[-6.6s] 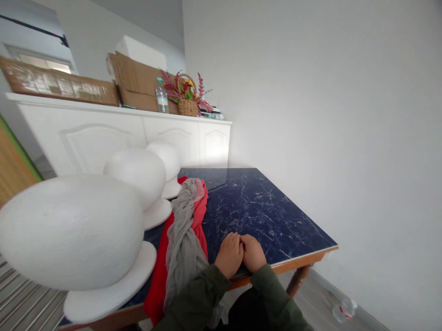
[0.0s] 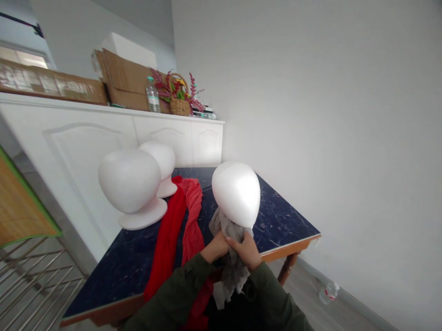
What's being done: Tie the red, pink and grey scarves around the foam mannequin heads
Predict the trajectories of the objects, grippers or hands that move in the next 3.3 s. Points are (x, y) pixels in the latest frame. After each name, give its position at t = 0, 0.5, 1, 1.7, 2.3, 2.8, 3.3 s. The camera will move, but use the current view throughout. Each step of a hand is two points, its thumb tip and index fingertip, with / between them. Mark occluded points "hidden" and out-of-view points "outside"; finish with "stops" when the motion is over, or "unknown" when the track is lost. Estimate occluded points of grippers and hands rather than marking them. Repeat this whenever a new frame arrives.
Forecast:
white foam mannequin head: (236, 196) (236, 196) (253, 197) (230, 191) (267, 163) (260, 164) (260, 165)
grey scarf: (231, 241) (232, 241) (219, 222) (222, 227) (253, 189) (250, 186) (247, 185)
left hand: (243, 240)/(244, 230) (237, 237)/(240, 231) (203, 209)/(206, 209) (224, 227)/(222, 210) (254, 184)/(255, 173) (248, 185)/(251, 177) (208, 219)/(198, 216)
right hand: (230, 236)/(235, 234) (245, 236)/(245, 238) (251, 226)/(249, 228) (239, 227)/(237, 214) (266, 187)/(264, 182) (258, 188)/(263, 182) (258, 200)/(265, 196)

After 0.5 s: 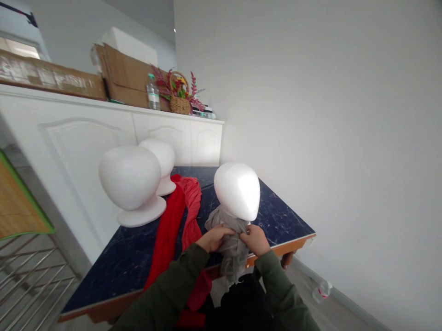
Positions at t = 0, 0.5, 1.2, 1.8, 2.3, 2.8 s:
white foam mannequin head: (237, 193) (253, 196) (231, 190) (266, 164) (259, 165) (259, 166)
grey scarf: (231, 239) (218, 221) (221, 226) (251, 189) (249, 186) (246, 185)
left hand: (236, 235)/(239, 230) (203, 208)/(206, 207) (223, 226)/(221, 209) (252, 185)/(253, 174) (247, 185)/(249, 177) (207, 218)/(197, 215)
right hand: (243, 234)/(244, 237) (250, 225)/(247, 227) (238, 226)/(236, 213) (264, 188)/(262, 183) (256, 189)/(261, 183) (256, 200)/(263, 197)

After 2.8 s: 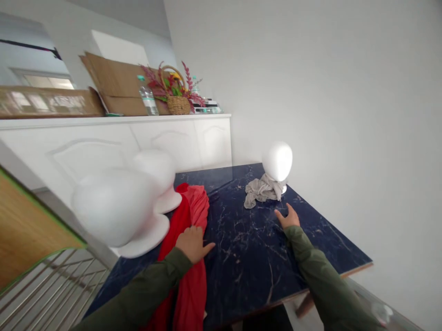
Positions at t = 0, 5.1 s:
pink scarf: (195, 262) (231, 296)
right hand: (276, 210)/(285, 204) (242, 285)/(235, 277)

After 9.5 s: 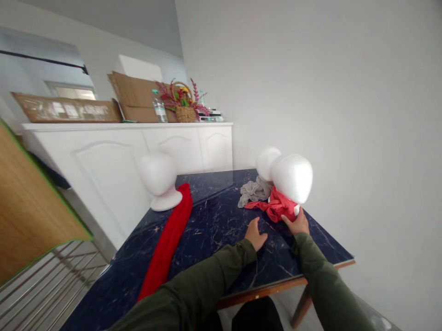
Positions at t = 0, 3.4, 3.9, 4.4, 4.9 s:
pink scarf: (278, 206) (266, 217) stops
red scarf: (168, 241) (255, 177) (255, 250) (244, 274) (213, 277)
left hand: (263, 235)/(259, 219) (106, 297)/(107, 299) (179, 229)/(171, 237) (202, 287)/(208, 289) (207, 286)/(211, 275)
right hand: (282, 215)/(299, 208) (238, 156)/(248, 167) unknown

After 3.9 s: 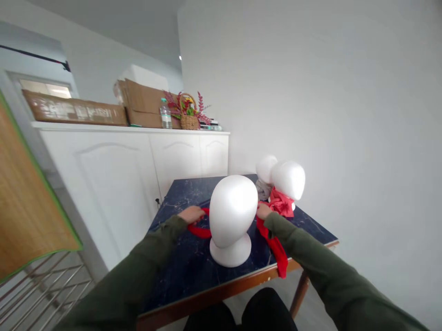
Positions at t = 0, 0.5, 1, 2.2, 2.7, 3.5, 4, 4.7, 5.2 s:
white foam mannequin head: (233, 216) (233, 216) (233, 216) (233, 216) (233, 216) (233, 216) (264, 219) (322, 201) (321, 204)
red scarf: (268, 234) (261, 253) (236, 260) (235, 262) (244, 261) (250, 262) (264, 268) (324, 233) (324, 245)
left hand: (208, 219)/(204, 225) (234, 261)/(238, 263) (237, 262)/(238, 254) (230, 253)/(233, 240) unknown

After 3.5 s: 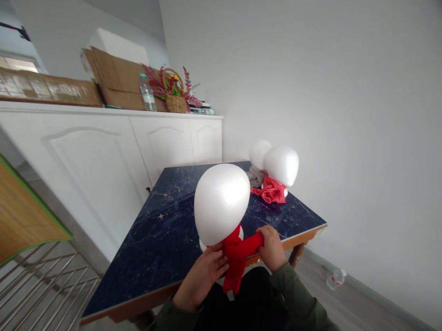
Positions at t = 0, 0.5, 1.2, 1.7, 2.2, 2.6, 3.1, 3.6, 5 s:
white foam mannequin head: (221, 205) (252, 209) (313, 189) stops
red scarf: (237, 251) (251, 256) (314, 220) (313, 231) stops
left hand: (221, 252)/(221, 244) (239, 249)/(235, 226) (303, 228)/(296, 207) (254, 234)/(256, 227) (226, 227)/(231, 225) stops
right hand: (266, 245)/(257, 234) (257, 229)/(252, 222) (314, 210)/(313, 207) (327, 245)/(328, 236) (230, 222)/(224, 216) (227, 225)/(220, 222) stops

